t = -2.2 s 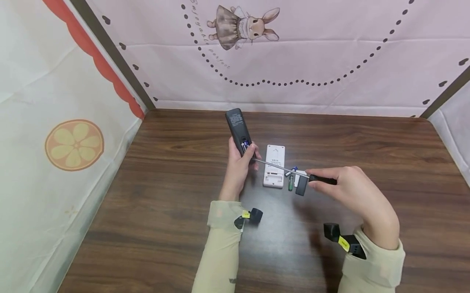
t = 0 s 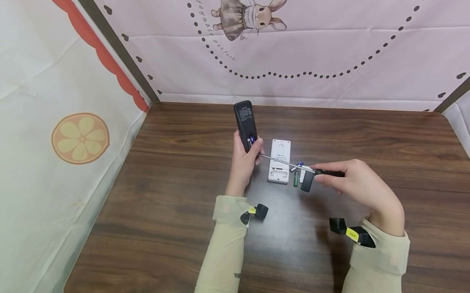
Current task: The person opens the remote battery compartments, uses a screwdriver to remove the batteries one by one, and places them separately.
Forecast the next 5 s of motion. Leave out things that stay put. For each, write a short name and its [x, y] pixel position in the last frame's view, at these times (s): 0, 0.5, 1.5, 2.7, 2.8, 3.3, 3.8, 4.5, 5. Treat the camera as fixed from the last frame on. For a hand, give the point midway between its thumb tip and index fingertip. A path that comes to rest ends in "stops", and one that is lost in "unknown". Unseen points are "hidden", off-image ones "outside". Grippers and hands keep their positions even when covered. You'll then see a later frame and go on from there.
black remote control: [248, 128] [242, 128] [245, 132] [254, 140] [255, 140] [264, 142] [264, 141] [257, 140] hidden
black-handled screwdriver: [305, 169] [300, 167] [303, 166] [322, 148] [322, 149] [324, 149] [324, 149] [324, 151] hidden
blue and silver battery: [249, 142] [246, 140] [249, 145] hidden hidden hidden hidden [263, 160] [263, 160]
blue and silver battery: [253, 141] [250, 139] [252, 145] hidden hidden hidden hidden [264, 174] [264, 174]
left hand: [246, 133] [242, 133] [238, 133] [243, 147] [244, 149] [250, 152] [250, 150] [244, 146] unknown
right hand: [304, 173] [302, 173] [306, 172] [322, 160] stops

